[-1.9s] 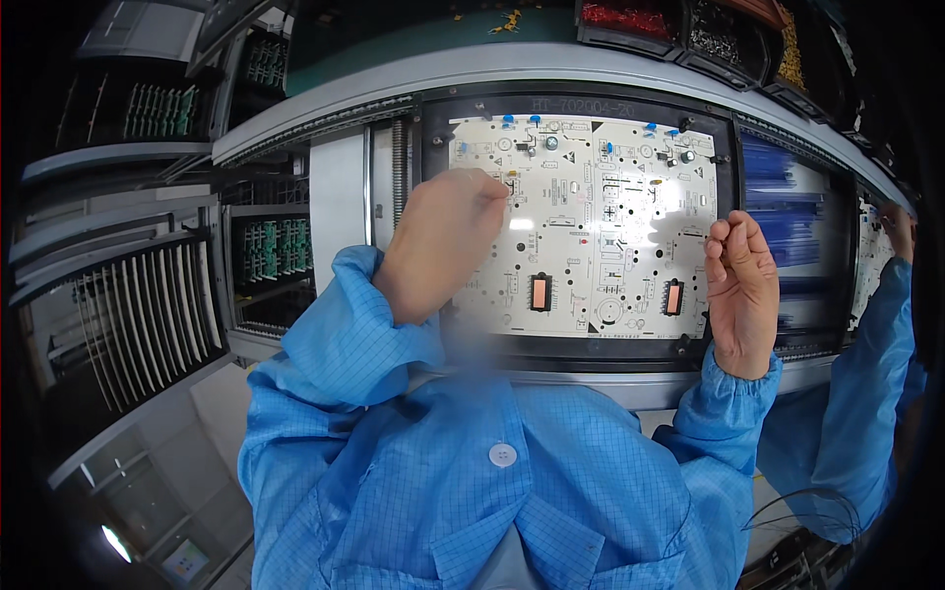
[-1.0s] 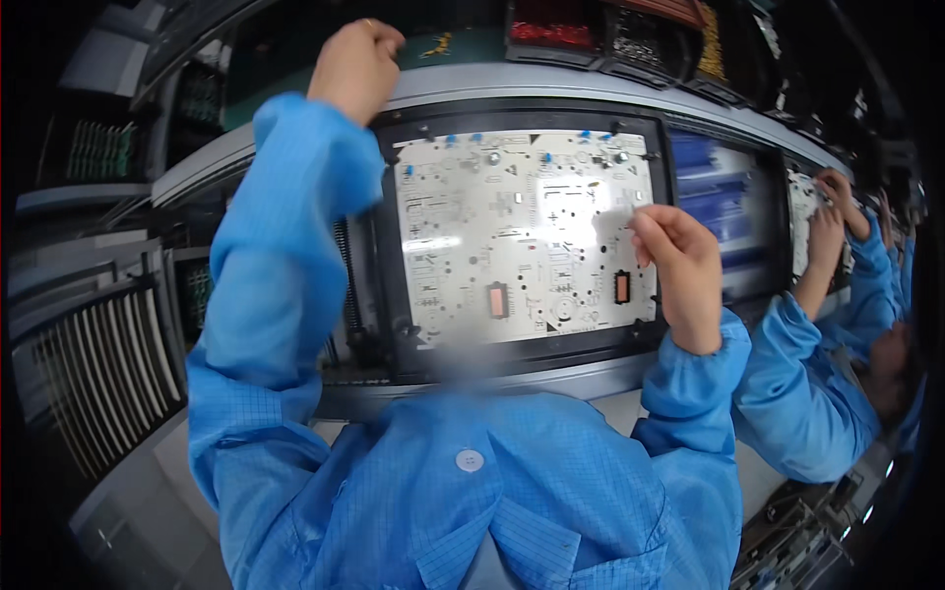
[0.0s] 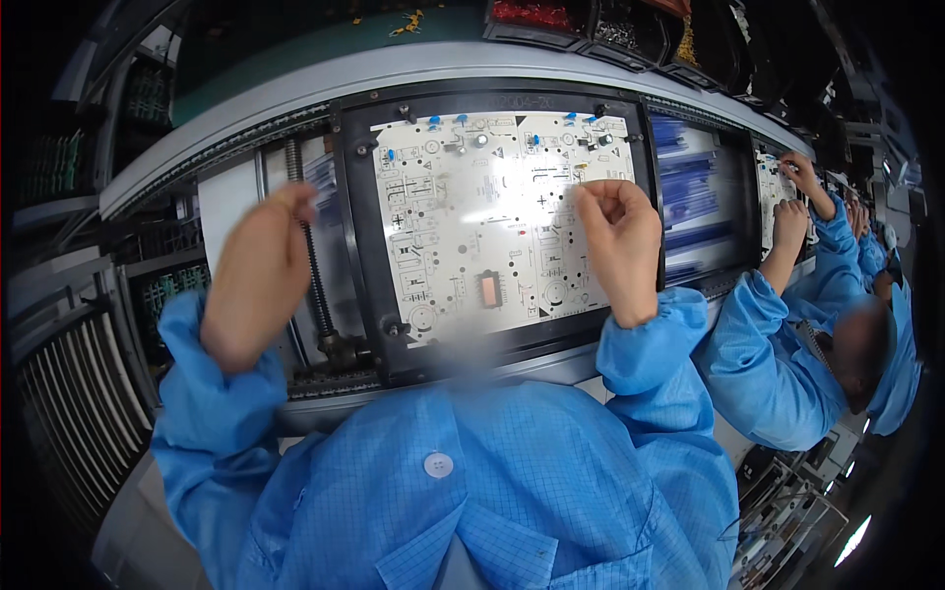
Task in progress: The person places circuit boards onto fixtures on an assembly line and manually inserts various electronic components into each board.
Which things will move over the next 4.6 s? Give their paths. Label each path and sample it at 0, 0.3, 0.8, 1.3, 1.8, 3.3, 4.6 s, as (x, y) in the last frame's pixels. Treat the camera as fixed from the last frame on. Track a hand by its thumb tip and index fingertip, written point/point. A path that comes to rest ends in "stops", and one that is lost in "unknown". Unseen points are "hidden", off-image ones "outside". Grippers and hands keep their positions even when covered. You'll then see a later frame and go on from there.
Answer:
white circuit board: (505, 224) (537, 216) (714, 200) stops
black board fixture: (502, 227) (531, 220) (716, 204) stops
black board fixture: hidden hidden outside (343, 560) outside (340, 335) (340, 335)
left hand: (282, 224)/(307, 190) (367, 268)/(373, 245) (302, 431)/(252, 421) (408, 566)/(410, 559) outside (85, 407)/(57, 412) (205, 539)/(187, 512)
right hand: (584, 196)/(595, 193) (644, 166)/(630, 139) (445, 1)/outside (309, 445)/(286, 441) outside/(389, 588) (589, 137)/(555, 148) (584, 220)/(555, 161)

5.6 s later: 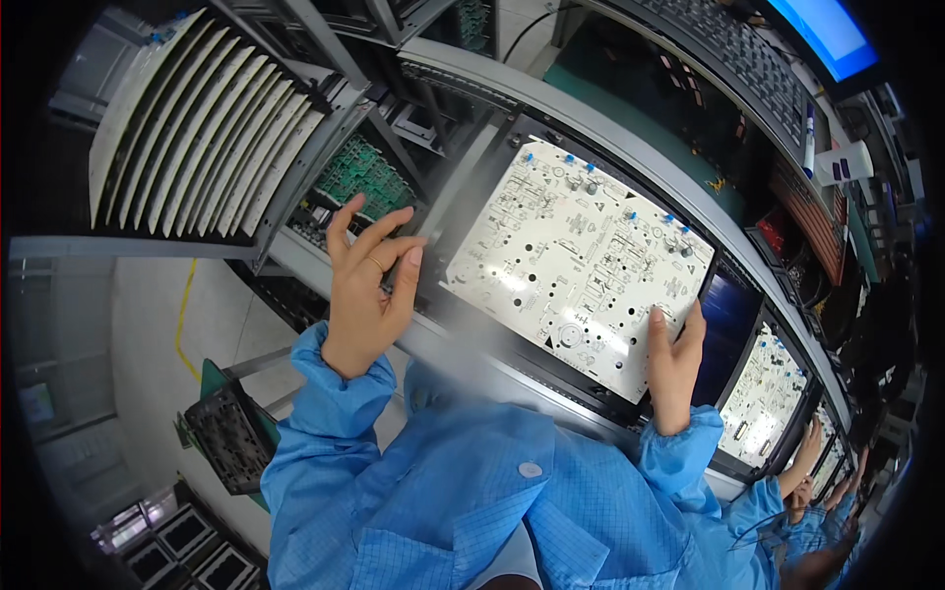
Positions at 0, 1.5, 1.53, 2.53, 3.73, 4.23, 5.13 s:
black board fixture: (573, 273) (574, 271) (574, 272) (576, 272) (653, 317) stops
white circuit board: (579, 265) (575, 268) (575, 268) (577, 266) (655, 312) stops
cart with green top: hidden hidden hidden hidden (253, 537) (276, 546) (308, 528)
left hand: (414, 252)/(418, 243) (508, 144)/(515, 137) (507, 144)/(514, 138) (452, 275)/(458, 260) (268, 414)/(261, 410) (330, 521)/(328, 521) (306, 539)/(303, 542)
right hand: (659, 313)/(688, 291) (674, 354)/(686, 334) (664, 365)/(680, 346) (597, 388)/(607, 382) (692, 131)/(699, 111) (683, 91)/(684, 83) (629, 296)/(655, 263)

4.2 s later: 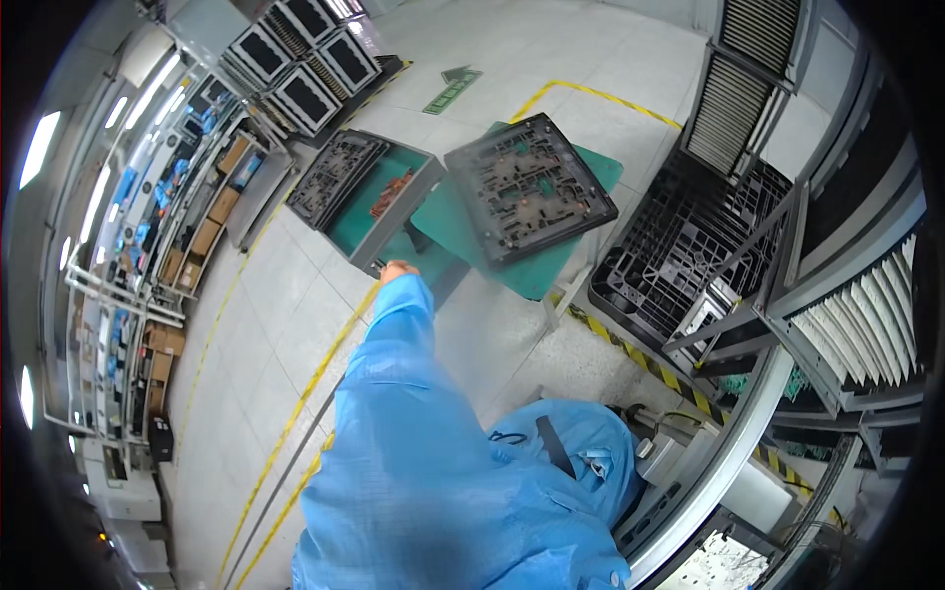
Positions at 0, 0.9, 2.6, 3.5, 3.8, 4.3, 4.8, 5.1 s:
cart with green top: (369, 199) (407, 256) (354, 185) (354, 185) (354, 185) hidden hidden hidden
stack of black fixtures: (334, 177) hidden (297, 132) (495, 184) (493, 182) hidden hidden hidden
left hand: (403, 268)/(401, 264) (402, 263)/(390, 250) (292, 235)/(306, 236) (447, 254)/(454, 260) (555, 355)/(553, 348) outside outside outside
right hand: outside outside (340, 201)/(356, 205) (597, 429)/(611, 415) outside outside outside outside

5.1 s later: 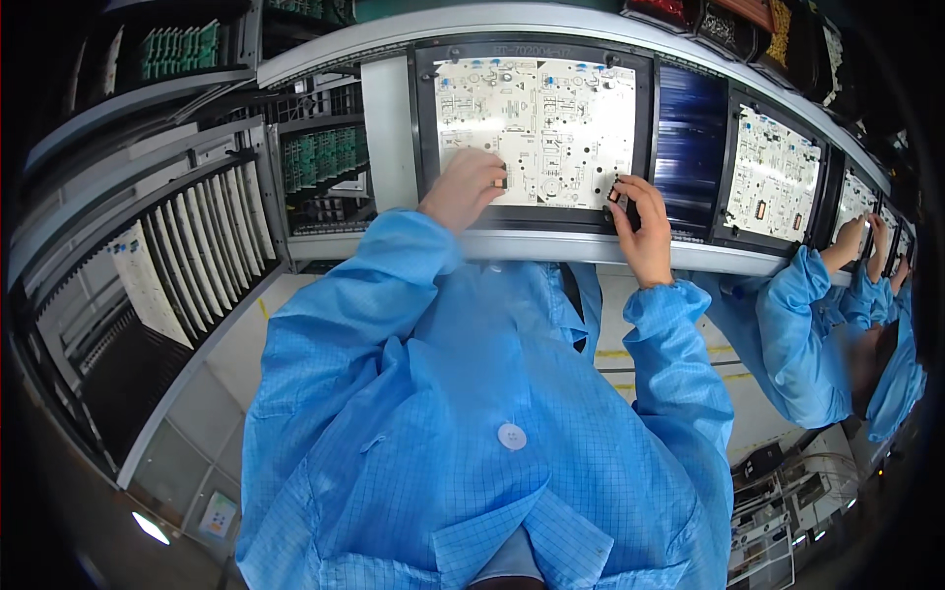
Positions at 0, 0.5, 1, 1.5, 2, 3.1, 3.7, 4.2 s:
black and copper transformer: (614, 195) (615, 194) (616, 195) (601, 181) (573, 180) stops
left hand: (498, 191)/(503, 172) (500, 190)/(507, 173) (503, 189)/(510, 173) (468, 187)/(480, 167) (443, 201)/(442, 174) (698, 64)/(703, 56) outside (726, 28)/(725, 12)
right hand: (616, 205)/(621, 187) (617, 204)/(621, 186) (619, 205)/(621, 186) (610, 197)/(607, 181) (615, 198)/(612, 179) (672, 29)/(672, 20) (664, 20)/(670, 15) (681, 31)/(682, 10)

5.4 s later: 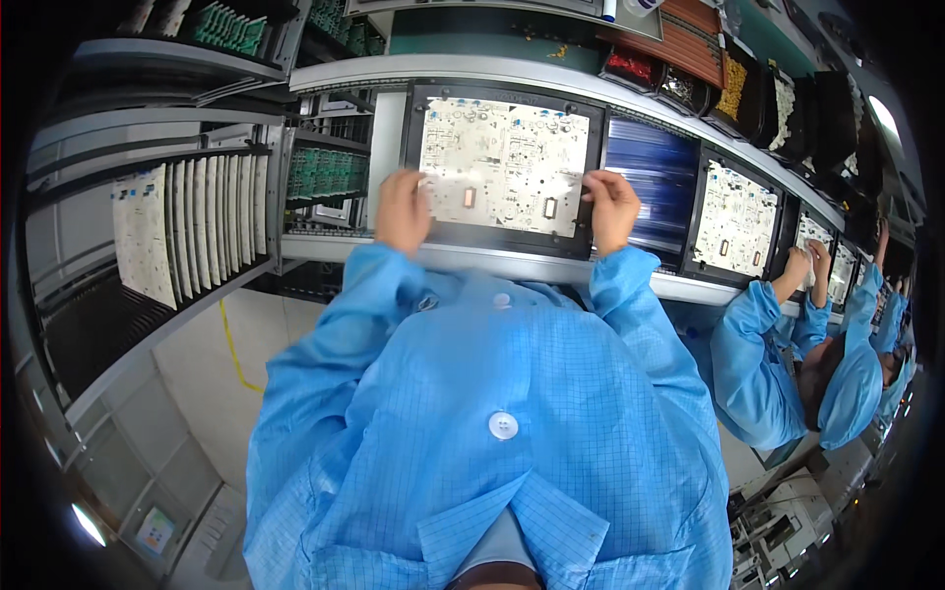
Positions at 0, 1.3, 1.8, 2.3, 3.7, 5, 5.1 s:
small dark component: hidden hidden hidden hidden (512, 154) (555, 131) (554, 131)
left hand: (420, 190)/(422, 174) (430, 258)/(432, 257) (406, 333)/(408, 332) (420, 359)/(423, 358) (506, 160)/(509, 151) (548, 134)/(550, 126) (548, 134)/(550, 126)
right hand: (589, 179)/(590, 175) (622, 205)/(625, 196) (627, 196)/(626, 191) (628, 194)/(621, 189) (637, 204)/(634, 189) stops

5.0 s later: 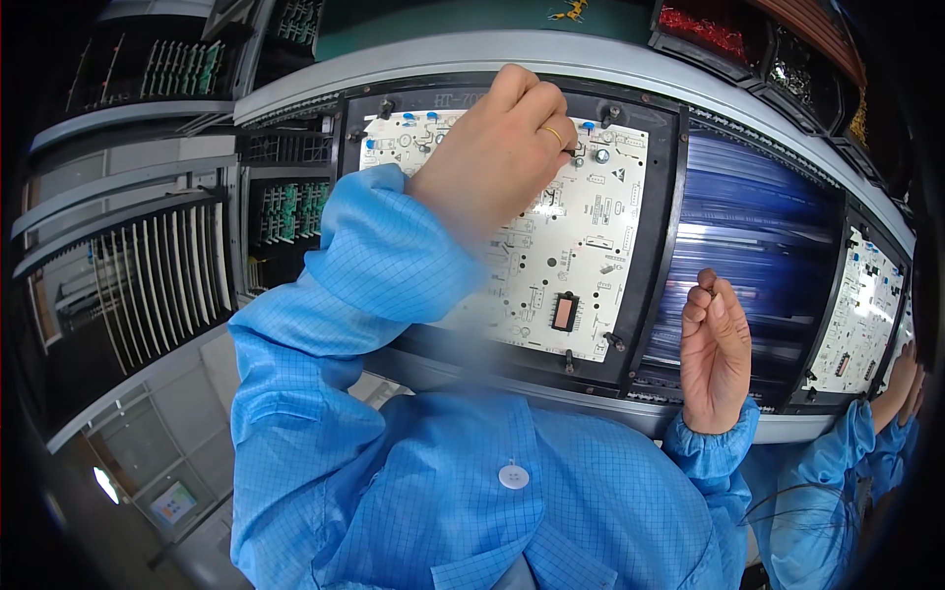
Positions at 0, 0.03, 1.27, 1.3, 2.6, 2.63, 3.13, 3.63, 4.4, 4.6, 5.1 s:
small dark component: hidden hidden hidden hidden (462, 220) (463, 219) (470, 223) (417, 154) (443, 145) (449, 143) (452, 141)
left hand: (558, 159)/(560, 143) (559, 158)/(561, 142) (568, 159)/(568, 147) (568, 159)/(569, 148) (442, 229)/(455, 208) (445, 230)/(457, 208) (454, 233)/(461, 218) (411, 164)/(411, 148) unknown
right hand: (719, 305)/(716, 277) (719, 305)/(715, 277) (715, 301)/(711, 273) (716, 301)/(712, 273) (649, 211)/(645, 186) (649, 212)/(644, 189) (653, 230)/(651, 207) (645, 277)/(636, 266) (658, 269)/(650, 261) (667, 262)/(657, 260) (671, 264)/(660, 254)

